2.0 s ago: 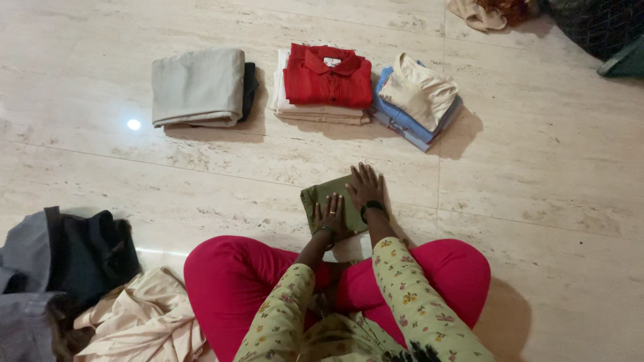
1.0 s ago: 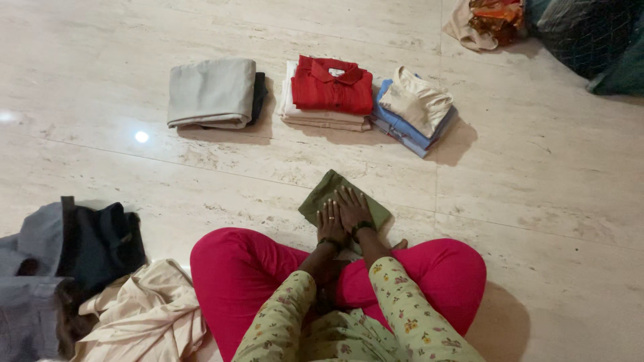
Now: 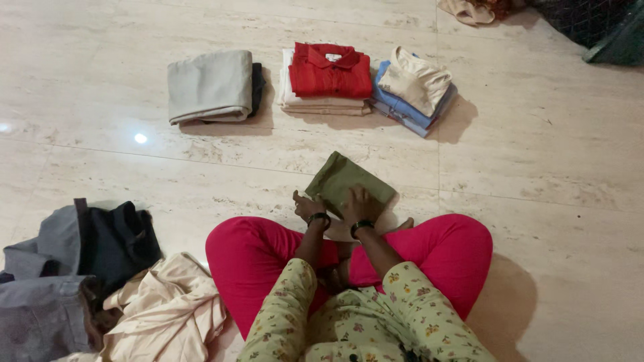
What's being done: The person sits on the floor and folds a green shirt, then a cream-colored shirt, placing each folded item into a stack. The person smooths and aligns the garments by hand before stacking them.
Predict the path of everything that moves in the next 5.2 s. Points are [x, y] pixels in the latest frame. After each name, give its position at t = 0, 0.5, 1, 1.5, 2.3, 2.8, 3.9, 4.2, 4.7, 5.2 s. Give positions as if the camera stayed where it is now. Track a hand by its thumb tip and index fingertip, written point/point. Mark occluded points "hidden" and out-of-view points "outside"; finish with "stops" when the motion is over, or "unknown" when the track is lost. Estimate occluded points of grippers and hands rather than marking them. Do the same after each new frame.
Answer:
olive green shirt: [349, 190] [356, 191] [353, 182] [442, 50] [420, 74] stops
cream long-sleeved shirt: [163, 314] [163, 314] [163, 314] [163, 314] [163, 314] [163, 314] [155, 309] [174, 275] [184, 260] [185, 253]
left hand: [321, 195]/[297, 191] [335, 195]/[323, 196] [320, 182]/[327, 183] [367, 223]/[351, 191] [368, 227]/[353, 192] [356, 226]/[354, 194] [146, 244]/[145, 236] [171, 185]/[171, 178] [219, 215]/[205, 207] [152, 278]/[134, 272]
right hand: [343, 203]/[349, 185] [338, 211]/[337, 197] [353, 196]/[354, 186] [451, 81]/[453, 79] [390, 151]/[401, 126] [364, 236]/[353, 201] [357, 228]/[355, 205] stops

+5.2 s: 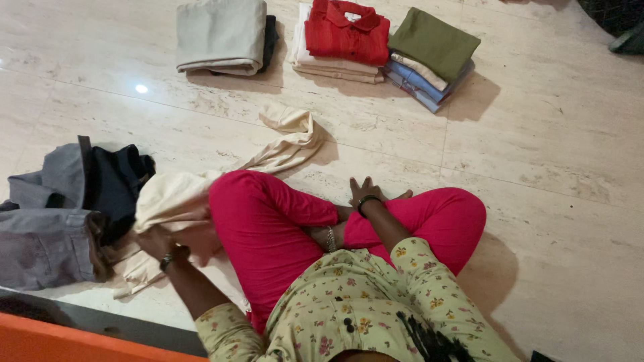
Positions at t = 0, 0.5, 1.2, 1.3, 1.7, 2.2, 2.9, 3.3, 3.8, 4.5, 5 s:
cream long-sleeved shirt: [183, 206] [149, 149] [349, 141] [348, 142] [349, 144] [360, 145] [358, 156] [356, 174] [343, 149] [341, 161] [346, 157]
left hand: [149, 224]/[133, 216] [175, 126]/[161, 105] [310, 169]/[307, 141] [300, 168]/[294, 134] [315, 169]/[308, 157] [349, 210]/[355, 210] [306, 139]/[295, 117] [313, 152]/[301, 145] [267, 119]/[266, 101] [317, 152]/[305, 140] [315, 146]/[309, 140]
right hand: [350, 202]/[353, 177] [348, 203]/[350, 177] [344, 202]/[348, 184] [344, 203]/[349, 184] [343, 199]/[351, 193] [365, 206]/[366, 199] [352, 205]/[342, 203] [380, 205]/[370, 205] [423, 143]/[418, 149] [384, 161]/[379, 152] [412, 127]/[412, 126]

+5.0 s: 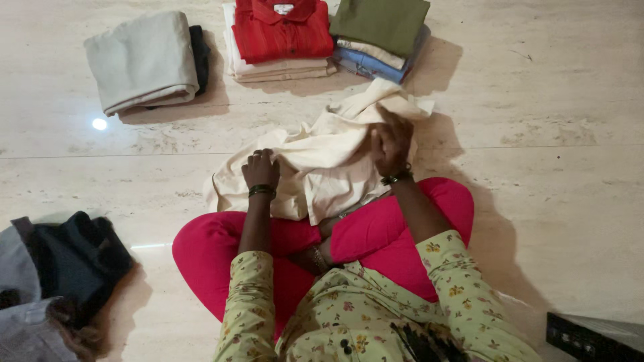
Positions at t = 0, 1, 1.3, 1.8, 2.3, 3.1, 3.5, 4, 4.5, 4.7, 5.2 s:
cream long-sleeved shirt: [317, 156] [295, 149] [285, 146] [319, 160] [309, 129] [294, 123] [301, 127] [294, 126] [292, 127] [288, 125] [292, 120]
left hand: [278, 159]/[270, 153] [216, 107]/[217, 106] [143, 158]/[117, 151] [122, 176]/[130, 173] [267, 138]/[241, 107] [204, 155]/[192, 152] [223, 152]/[189, 142] [265, 177]/[254, 168] [263, 162]/[260, 150] [265, 198]/[257, 195] [222, 146]/[226, 158]
right hand: [376, 131]/[376, 129] [352, 167]/[346, 157] [398, 115]/[411, 101] [503, 117]/[500, 116] [383, 129]/[400, 96] [427, 115]/[420, 129] [455, 105]/[461, 100] [373, 144]/[375, 128] [377, 144]/[383, 129] [378, 143]/[385, 130] [375, 156]/[382, 130]

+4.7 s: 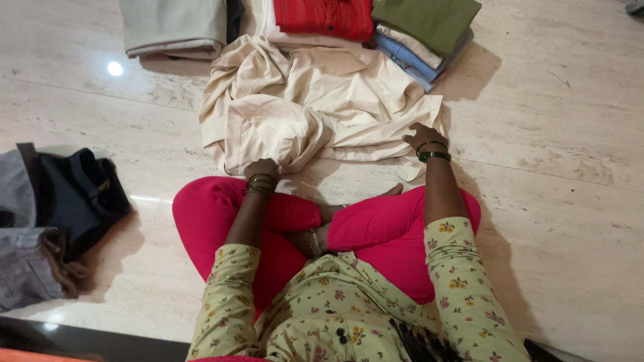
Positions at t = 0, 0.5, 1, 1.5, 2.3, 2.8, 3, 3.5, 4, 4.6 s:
cream long-sleeved shirt: [317, 105] [322, 99] [312, 113] [314, 110] [314, 111] [293, 113] [289, 115] [298, 124] [297, 137] [303, 138]
left hand: [281, 173]/[274, 168] [249, 113]/[251, 125] [153, 146]/[123, 137] [220, 97]/[222, 71] [232, 140]/[221, 133] [140, 127]/[131, 143] [219, 96]/[191, 81] [257, 127]/[243, 115] [253, 114]/[247, 107] [245, 105]/[242, 107]
right hand: [403, 138]/[412, 127] [397, 151]/[408, 127] [399, 153]/[409, 130] [408, 146]/[418, 133] [406, 153]/[414, 139] [389, 158]/[384, 151] [382, 174]/[382, 170] [378, 151]/[388, 132] [417, 130]/[425, 128] [458, 116]/[454, 109]

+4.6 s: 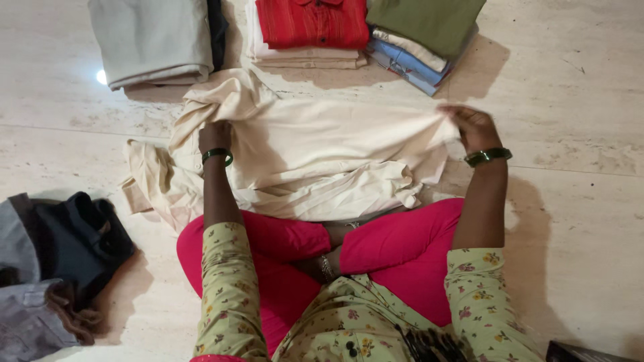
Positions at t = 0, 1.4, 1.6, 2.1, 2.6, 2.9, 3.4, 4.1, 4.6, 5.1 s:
cream long-sleeved shirt: [292, 151] [307, 130] [296, 128] [287, 126] [281, 128] [280, 127] [285, 134] [312, 133] [296, 134] [297, 128]
left hand: [229, 122]/[226, 124] [328, 168]/[328, 151] [344, 173]/[341, 156] [228, 140]/[224, 136] [258, 140]/[254, 134] [318, 158]/[318, 147] [343, 205]/[354, 195] [304, 133]/[295, 118] [259, 134]/[238, 118] [358, 189]/[343, 190]
right hand: [447, 115]/[442, 108] [383, 134]/[391, 137] [360, 172]/[351, 167] [396, 145]/[395, 140] [391, 107]/[391, 101] [464, 99]/[464, 95] [375, 125]/[380, 125] [390, 139]/[386, 132] [423, 128]/[427, 132] [415, 124]/[417, 119]

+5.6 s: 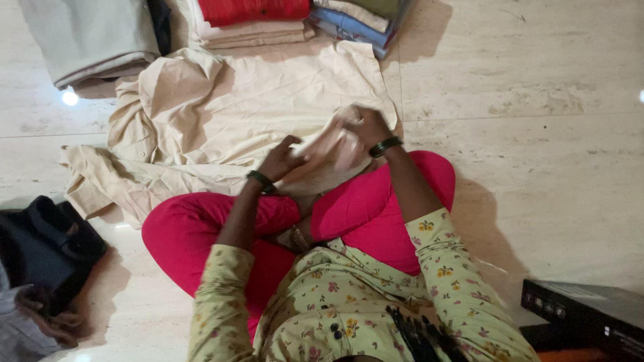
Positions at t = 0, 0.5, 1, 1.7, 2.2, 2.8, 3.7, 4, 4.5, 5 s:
cream long-sleeved shirt: [257, 121] [258, 118] [257, 116] [259, 120] [257, 120] [248, 112] [250, 91] [252, 94] [266, 141] [251, 129]
left hand: [305, 157]/[296, 139] [129, 199]/[112, 197] [79, 208]/[55, 212] [244, 168]/[240, 145] [190, 143]/[183, 137] [207, 140]/[202, 131] [201, 111]/[200, 99] [158, 133]/[142, 126] [108, 218]/[114, 217] [205, 167]/[207, 164]
right hand: [341, 123]/[348, 112] [406, 76]/[405, 68] [413, 93]/[413, 77] [398, 106]/[389, 87] [406, 93]/[403, 81] [335, 132]/[333, 114] [339, 92]/[337, 76] [390, 66]/[388, 63] [447, 153]/[441, 143] [337, 156]/[329, 142]

